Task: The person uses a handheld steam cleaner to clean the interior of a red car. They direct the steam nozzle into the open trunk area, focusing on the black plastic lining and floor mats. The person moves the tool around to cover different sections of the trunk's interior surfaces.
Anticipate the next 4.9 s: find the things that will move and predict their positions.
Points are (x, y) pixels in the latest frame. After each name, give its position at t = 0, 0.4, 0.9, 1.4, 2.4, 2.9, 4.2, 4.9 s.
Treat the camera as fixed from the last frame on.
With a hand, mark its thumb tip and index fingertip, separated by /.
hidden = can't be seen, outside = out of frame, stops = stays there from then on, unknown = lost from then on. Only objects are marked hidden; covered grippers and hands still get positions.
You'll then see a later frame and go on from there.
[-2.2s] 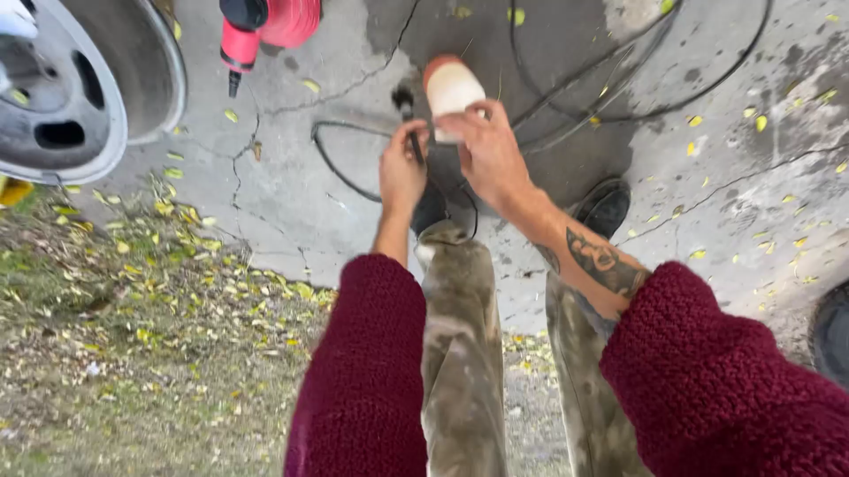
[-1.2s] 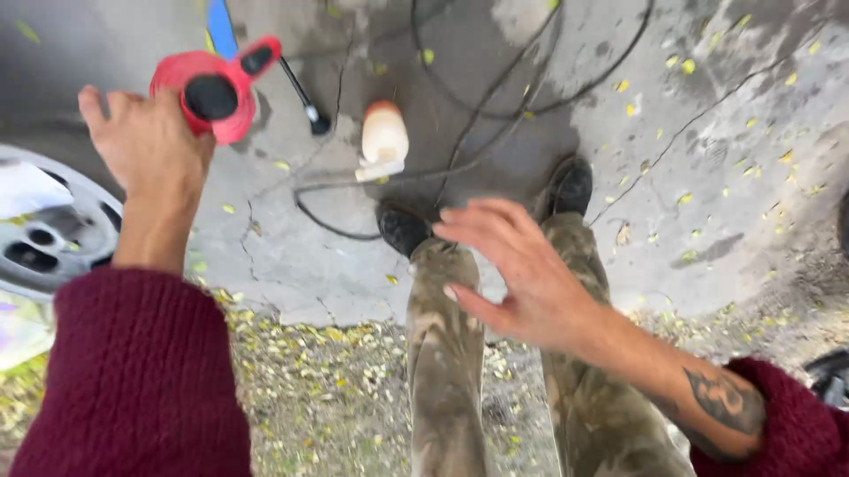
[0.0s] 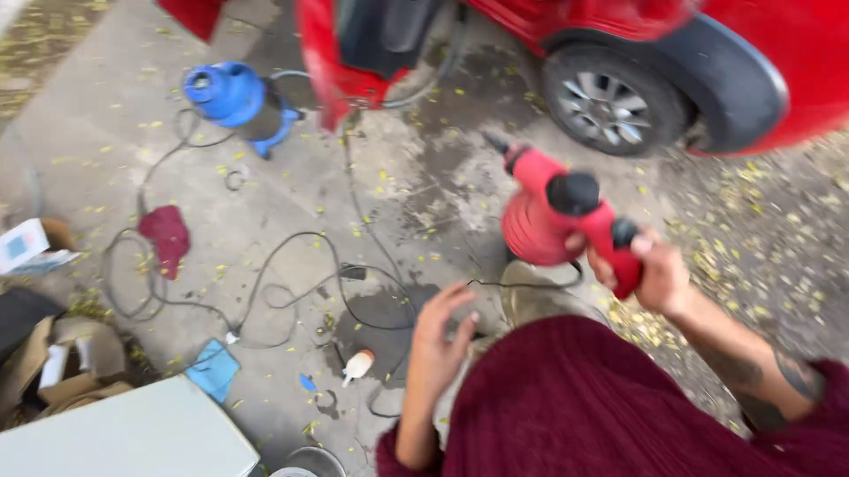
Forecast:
red handheld steam cleaner: (550, 215) (568, 118) (547, 10) outside outside outside outside outside
left hand: (476, 317)/(471, 295) (513, 263)/(455, 148) (500, 166)/(428, 83) (466, 24)/(441, 18) outside outside outside outside
right hand: (642, 242)/(581, 245) (774, 57)/(638, 143) outside/(599, 29) outside outside outside outside outside

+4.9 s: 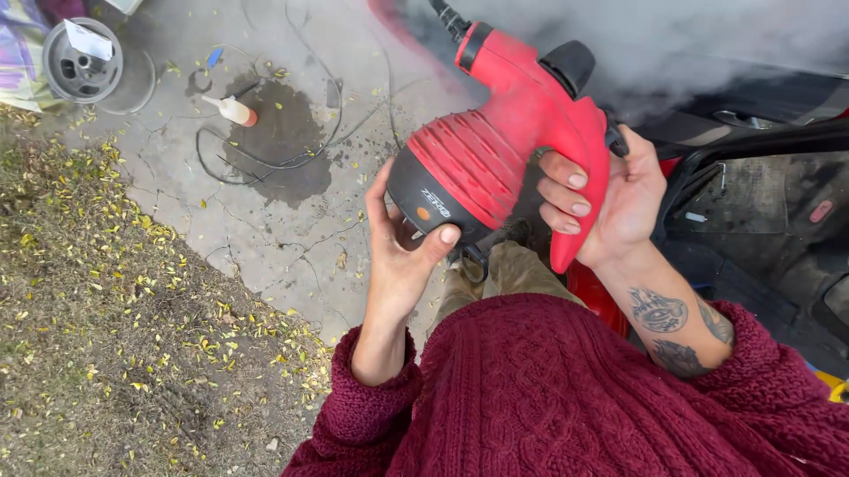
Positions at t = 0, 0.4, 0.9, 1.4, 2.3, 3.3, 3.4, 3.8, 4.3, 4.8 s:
red handheld steam cleaner: (494, 143) (481, 137) (479, 123) (563, 143) (583, 107) (545, 152) (564, 154) (684, 179) (667, 171) (617, 164)
left hand: (453, 229)/(392, 162) (436, 201)/(394, 153) (424, 159)/(402, 141) (491, 202)/(470, 128) (511, 162)/(482, 92) (462, 165)/(500, 151) (474, 157)/(507, 144) (614, 146)/(609, 108) (614, 138)/(592, 110) (570, 126)/(571, 128)
right hand: (621, 125)/(574, 143) (596, 123)/(545, 135) (603, 97)/(525, 103) (706, 173)/(622, 159) (701, 150)/(644, 154) (647, 201)/(589, 165) (674, 237)/(642, 165) (762, 309)/(713, 232) (735, 269)/(677, 243) (682, 224)/(635, 213)

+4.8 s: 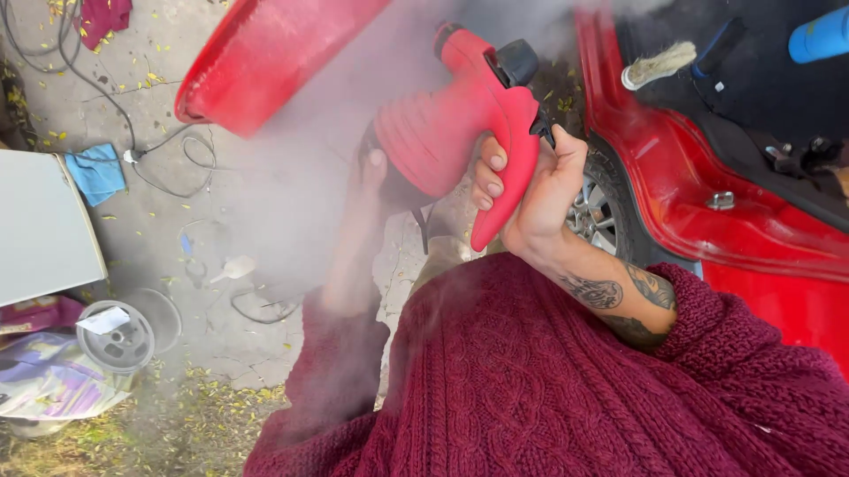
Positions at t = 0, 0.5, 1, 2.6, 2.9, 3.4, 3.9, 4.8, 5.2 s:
red handheld steam cleaner: (454, 126) (380, 171) (340, 160) (280, 170) (234, 227) (282, 251) (245, 216) (263, 169) (256, 160)
left hand: (373, 151)/(396, 115) (330, 226)/(338, 190) (301, 214)/(319, 184) (266, 235)/(295, 200) (285, 278)/(246, 274) (306, 312)/(234, 308) (248, 235)/(192, 245) (192, 186)/(155, 183) (184, 192)/(168, 202)
right hand: (565, 122)/(512, 155) (486, 135)/(423, 166) (411, 92)/(383, 148) (303, 57)/(285, 120) (275, 206)/(254, 184) (299, 348)/(252, 277) (341, 226)/(319, 194) (329, 172)/(343, 134) (319, 167)/(337, 120)

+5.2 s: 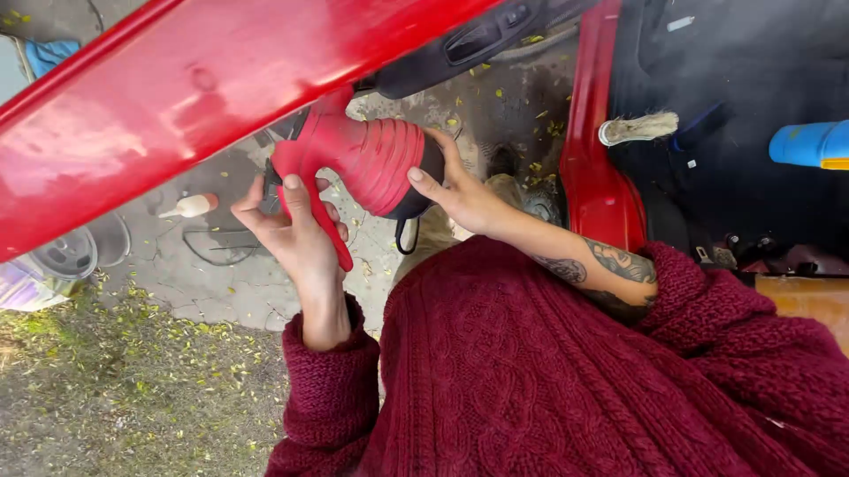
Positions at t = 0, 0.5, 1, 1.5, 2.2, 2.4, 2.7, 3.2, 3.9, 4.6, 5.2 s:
red handheld steam cleaner: (356, 156) (362, 141) (380, 121) (386, 96) (383, 88) (411, 140) (403, 110) outside outside outside outside
left hand: (289, 178)/(265, 182) (291, 157)/(273, 157) (307, 125)/(285, 126) (313, 101)/(295, 103) (339, 119)/(286, 111) (367, 192)/(316, 197) (355, 182)/(312, 182) (287, 39)/(248, 23) outside outside (308, 14)/(280, 27)
right hand: (417, 174)/(426, 129) (414, 184)/(440, 113) (424, 168)/(453, 103) (428, 143)/(462, 80) (439, 156)/(468, 60) (481, 205)/(491, 85) (499, 192)/(526, 34) (449, 103)/outside outside outside (412, 7)/outside

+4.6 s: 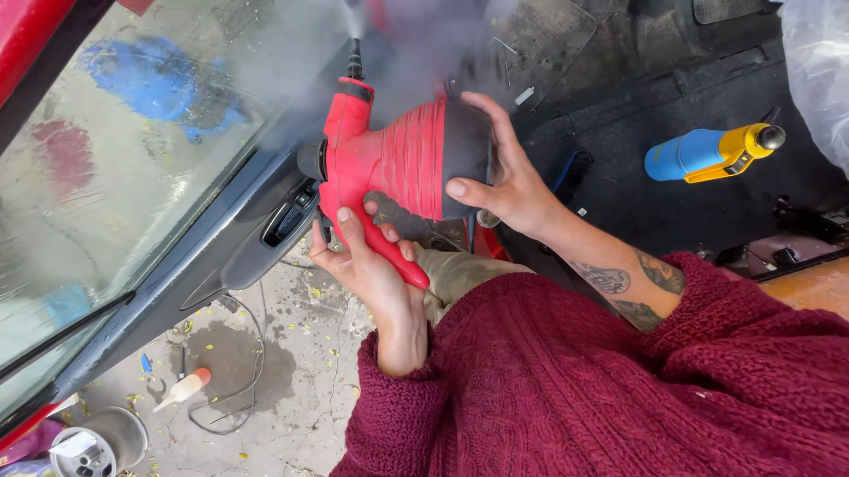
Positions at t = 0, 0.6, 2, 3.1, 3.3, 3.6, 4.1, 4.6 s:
red handheld steam cleaner: (391, 159) (359, 206) outside outside outside outside outside outside
left hand: (338, 214)/(320, 215) (315, 250)/(288, 257) outside unknown
right hand: (451, 190)/(466, 96) (413, 232)/(423, 153) outside/(306, 409) outside/(306, 416) (319, 476)/(299, 423) outside/(293, 426) (304, 475)/(297, 423) (303, 472)/(298, 421)

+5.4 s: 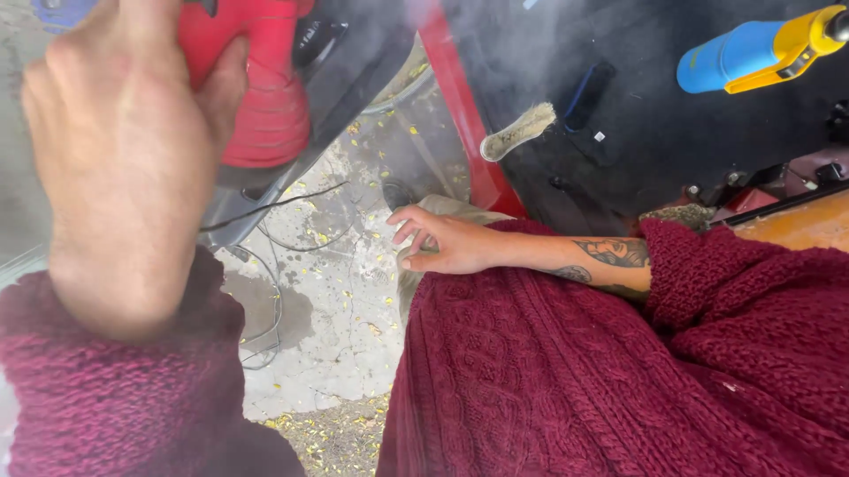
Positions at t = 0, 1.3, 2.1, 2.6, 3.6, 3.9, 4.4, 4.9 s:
red handheld steam cleaner: (259, 93) (147, 311) (381, 212) (473, 130) (430, 94) (420, 101) (431, 87) (428, 89)
left hand: (215, 75)/(177, 26) (113, 327)/(67, 315) (400, 236)/(353, 258) (509, 182)/(488, 144) (431, 238)/(432, 211) (432, 235)/(435, 207) stops
right hand: (407, 268)/(390, 226) (433, 263)/(404, 227) (407, 270)/(382, 226) (509, 108)/(484, 77) (523, 4)/(487, 60) outside/(498, 65) outside/(507, 45) outside/(509, 35)

